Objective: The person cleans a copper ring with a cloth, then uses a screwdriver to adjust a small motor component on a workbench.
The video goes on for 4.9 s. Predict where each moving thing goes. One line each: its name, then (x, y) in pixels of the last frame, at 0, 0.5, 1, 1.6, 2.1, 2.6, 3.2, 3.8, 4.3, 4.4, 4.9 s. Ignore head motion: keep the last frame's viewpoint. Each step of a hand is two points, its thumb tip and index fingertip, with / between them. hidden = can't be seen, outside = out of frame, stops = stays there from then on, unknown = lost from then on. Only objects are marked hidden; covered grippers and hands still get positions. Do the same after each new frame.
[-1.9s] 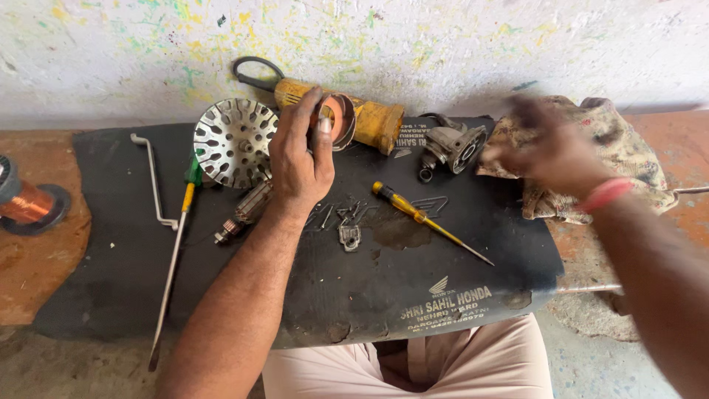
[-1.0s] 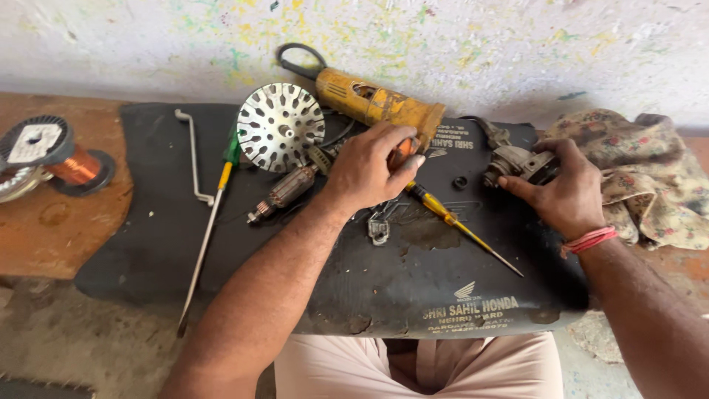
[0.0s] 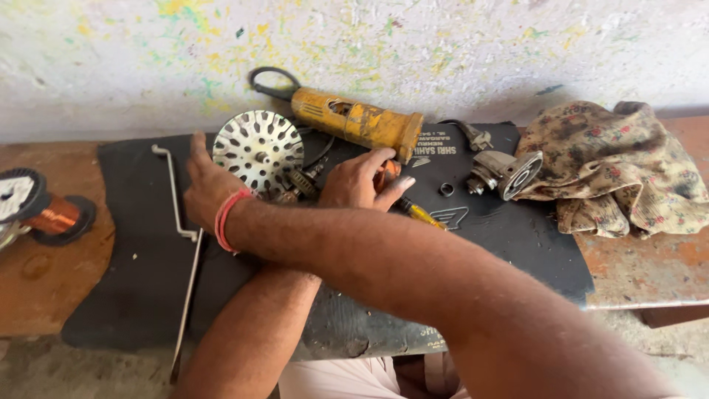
round copper ring motor part: (388, 173) (386, 172) (383, 169) (379, 161) (378, 158) (377, 162) (386, 164) stops
small yellow and black screwdriver: (425, 217) (425, 217) (425, 217) (425, 217) (460, 198) (471, 202) stops
left hand: (411, 183)/(392, 154) (409, 182)/(391, 155) (403, 169)/(390, 152) (392, 155)/(384, 143) (391, 155)/(383, 144) (386, 154)/(382, 147) (387, 152)/(386, 149) (378, 158)/(388, 151) (375, 153)/(387, 155) stops
right hand: (221, 217)/(221, 197) (207, 216)/(216, 206) (202, 215)/(173, 185) (413, 179)/(408, 169) (448, 177)/(449, 168) (413, 212)/(410, 171) (412, 192)/(401, 182) (401, 197)/(394, 183) (388, 206)/(384, 186) (392, 205)/(382, 186) (400, 208)/(386, 193)

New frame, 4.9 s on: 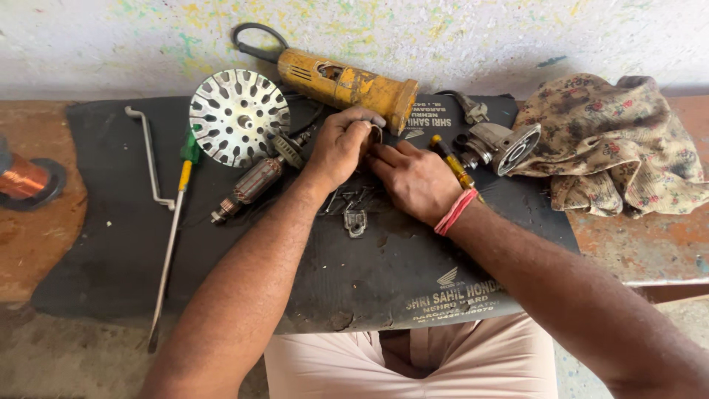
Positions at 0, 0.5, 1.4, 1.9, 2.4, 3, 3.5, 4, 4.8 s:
round copper ring motor part: (372, 140) (370, 143) (376, 140) (367, 152) stops
left hand: (366, 124)/(381, 127) (367, 126)/(383, 127) (372, 128)/(386, 130) (372, 132)/(388, 131) stops
right hand: (390, 183)/(376, 167) (384, 184)/(378, 177) (368, 174)/(363, 168) (383, 174)/(378, 161) (376, 177)/(374, 165) (379, 175)/(375, 164) (377, 180)/(377, 167) (364, 176)/(367, 163) (366, 179)/(368, 165)

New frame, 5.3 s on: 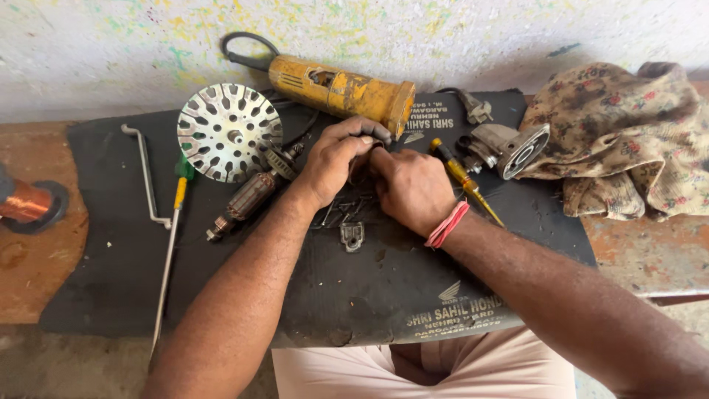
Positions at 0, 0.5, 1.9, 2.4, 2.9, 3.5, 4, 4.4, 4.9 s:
round copper ring motor part: (362, 162) (359, 167) (369, 150) stops
left hand: (364, 145)/(382, 141) (363, 163)/(383, 151) (370, 115)/(368, 144) (368, 117)/(370, 139) (370, 117)/(367, 140) (371, 116)/(369, 134) stops
right hand: (382, 183)/(377, 170) (424, 158)/(422, 150) (374, 197)/(370, 188) (375, 187)/(369, 177) (384, 181)/(377, 173) (375, 188)/(366, 176) (380, 178)/(375, 170) (384, 179)/(376, 170) (385, 181)/(377, 172)

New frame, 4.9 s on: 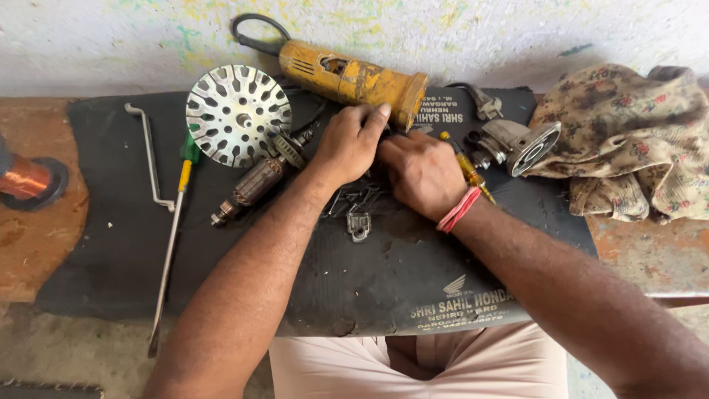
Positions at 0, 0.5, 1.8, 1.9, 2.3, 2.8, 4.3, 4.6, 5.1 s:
round copper ring motor part: (380, 140) (383, 146) (378, 143) (379, 144) (375, 155) (379, 155) (381, 147) (380, 147) (377, 154)
small dark scrap of abrasive cloth: hidden hidden hidden hidden (405, 158) (418, 133) hidden hidden (409, 145)
left hand: (386, 108)/(381, 125) (386, 111)/(379, 130) (382, 113)/(378, 132) (382, 113)/(378, 130) (387, 120)/(381, 125) (390, 133)/(388, 129) (384, 123)/(390, 133) (385, 121)/(390, 133) (383, 137)/(393, 127)
right hand: (394, 173)/(387, 163) (389, 177)/(385, 168) (389, 175)/(380, 168) (394, 175)/(386, 165) (420, 147)/(414, 140) (439, 122)/(433, 119) (384, 180)/(378, 172) (376, 176)/(372, 166) (418, 151)/(412, 143)

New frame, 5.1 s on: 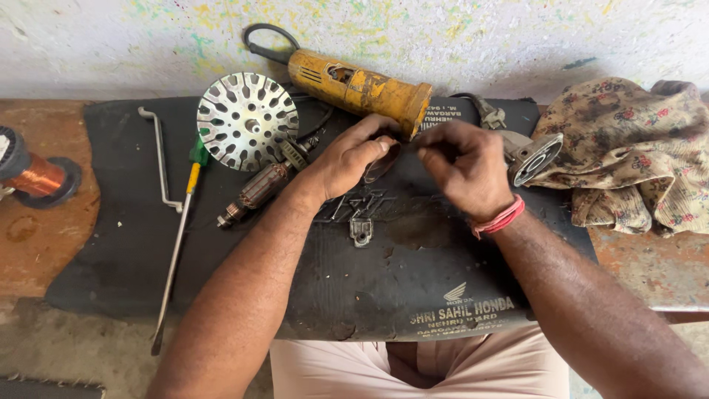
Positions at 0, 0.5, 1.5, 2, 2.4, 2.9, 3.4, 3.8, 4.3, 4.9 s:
left hand: (389, 140)/(399, 131) (396, 132)/(391, 135) (389, 125)/(387, 139) (390, 126)/(387, 137) (389, 125)/(386, 137) (395, 133)/(389, 127) (390, 134)/(397, 127) (389, 133)/(401, 128) stops
right hand: (424, 156)/(418, 147) (399, 187)/(396, 176) (389, 185)/(385, 173) (379, 185)/(380, 175) (381, 187)/(380, 176) (410, 165)/(414, 153) (401, 177)/(397, 164) (404, 185)/(394, 173) (394, 174)/(387, 164) (380, 178)/(373, 169)

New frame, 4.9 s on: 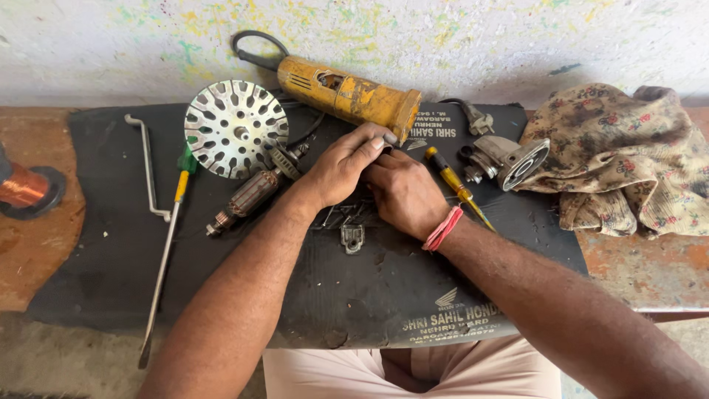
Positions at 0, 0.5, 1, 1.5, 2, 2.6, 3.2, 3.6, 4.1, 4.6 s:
round copper ring motor part: (380, 154) (382, 154) (377, 154) (373, 155) (377, 155) (380, 156) (377, 157) (372, 167) (371, 163) (378, 158)
left hand: (381, 140)/(393, 140) (379, 139)/(393, 140) (379, 141)/(393, 142) (377, 141)/(391, 141) (380, 141)/(393, 142) (381, 141)/(394, 140) (381, 164)/(392, 133) (382, 144)/(384, 132) stops
right hand: (373, 185)/(366, 176) (370, 184)/(365, 174) (377, 187)/(368, 177) (378, 186)/(367, 179) (372, 187)/(364, 177) (385, 189)/(375, 179) (419, 177)/(412, 168) (401, 180)/(404, 168) (390, 187)/(379, 176) (388, 185)/(382, 181)

